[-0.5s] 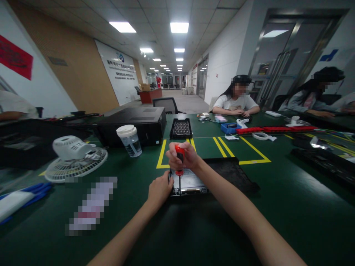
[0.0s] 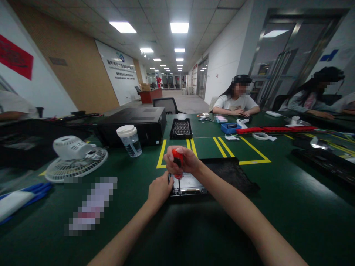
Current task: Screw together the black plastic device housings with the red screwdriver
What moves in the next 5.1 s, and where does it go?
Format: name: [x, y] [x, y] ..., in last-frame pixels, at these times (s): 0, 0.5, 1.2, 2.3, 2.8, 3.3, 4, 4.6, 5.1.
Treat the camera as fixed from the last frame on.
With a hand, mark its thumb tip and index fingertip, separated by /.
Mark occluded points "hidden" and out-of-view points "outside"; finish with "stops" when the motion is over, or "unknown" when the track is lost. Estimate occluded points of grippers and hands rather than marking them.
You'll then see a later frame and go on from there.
red and black screwdriver: [179, 171] [178, 171] [179, 170] [175, 163] [176, 160] [177, 164] [179, 169] stops
right hand: [178, 150]/[174, 159] [176, 151]/[171, 159] [177, 147]/[171, 153] [171, 148]/[167, 152] [175, 147]/[172, 149] unknown

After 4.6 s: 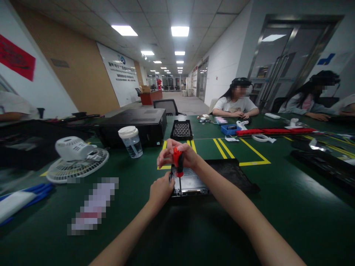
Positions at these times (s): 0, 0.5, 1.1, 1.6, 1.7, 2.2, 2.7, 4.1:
red and black screwdriver: [179, 171] [178, 171] [181, 170] [181, 169] [180, 170] [180, 170] [179, 170] [180, 158]
right hand: [178, 148]/[173, 152] [169, 147]/[168, 154] [180, 145]/[179, 155] [179, 146]/[177, 156] [177, 146]/[175, 156] [175, 146]/[173, 155] [172, 146]/[171, 155] [178, 143]/[172, 149]

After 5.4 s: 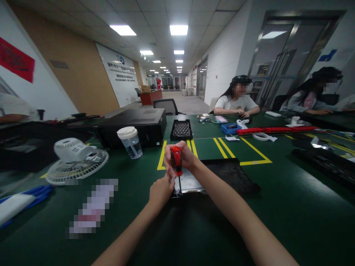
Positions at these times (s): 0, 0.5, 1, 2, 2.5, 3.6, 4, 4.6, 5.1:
red and black screwdriver: [179, 170] [180, 172] [180, 171] [180, 172] [178, 173] [179, 162] [180, 160] [182, 169] [183, 171]
right hand: [175, 145]/[173, 154] [181, 149]/[179, 160] [178, 147]/[174, 156] [175, 149]/[171, 157] [173, 150]/[170, 157] [173, 147]/[171, 155] [175, 145]/[172, 152] [185, 143]/[175, 150] [186, 147]/[177, 155]

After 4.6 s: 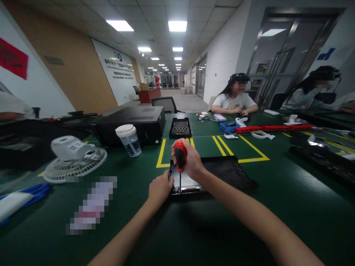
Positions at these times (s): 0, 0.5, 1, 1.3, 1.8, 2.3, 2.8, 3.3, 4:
right hand: [184, 141]/[174, 147] [185, 144]/[176, 152] [176, 140]/[174, 150] [177, 142]/[176, 153] [179, 140]/[177, 153] [179, 141]/[176, 151] [178, 143]/[173, 150] [179, 144]/[173, 150] [175, 144]/[171, 151]

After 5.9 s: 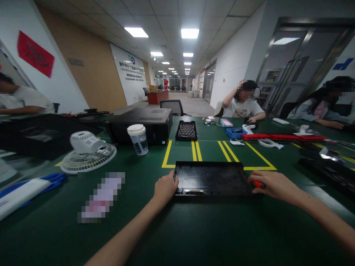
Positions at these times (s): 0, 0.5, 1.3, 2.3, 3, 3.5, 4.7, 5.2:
red and black screwdriver: [263, 185] [287, 203] hidden [232, 176] hidden hidden hidden hidden
plain black plastic housing tray: [213, 180] [220, 182] hidden [222, 154] hidden hidden [208, 131] [208, 131]
left hand: [178, 177]/[175, 173] [181, 178]/[179, 173] [183, 183]/[184, 179] [184, 187]/[184, 184] [183, 186]/[185, 182] [182, 186]/[185, 180] [189, 188]/[190, 186] [189, 190]/[189, 188]
right hand: [255, 188]/[250, 182] [267, 199]/[264, 195] unknown

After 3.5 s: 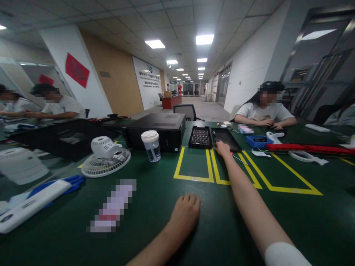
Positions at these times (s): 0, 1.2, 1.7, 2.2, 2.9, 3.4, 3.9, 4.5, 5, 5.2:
red and black screwdriver: hidden hidden hidden hidden outside [252, 221] [221, 194] [245, 198] [285, 234] [284, 245]
perforated black plastic keyboard housing: hidden hidden hidden hidden [257, 204] [230, 198] [219, 189] [219, 192] [220, 196] [219, 198]
left hand: [197, 206]/[200, 199] [206, 212]/[206, 207] [206, 214]/[206, 211] [207, 213]/[206, 211] [210, 216]/[214, 203] [226, 243]/[220, 234] [233, 262]/[228, 247] [231, 260]/[251, 254] [217, 255]/[238, 252] [202, 252]/[226, 253]

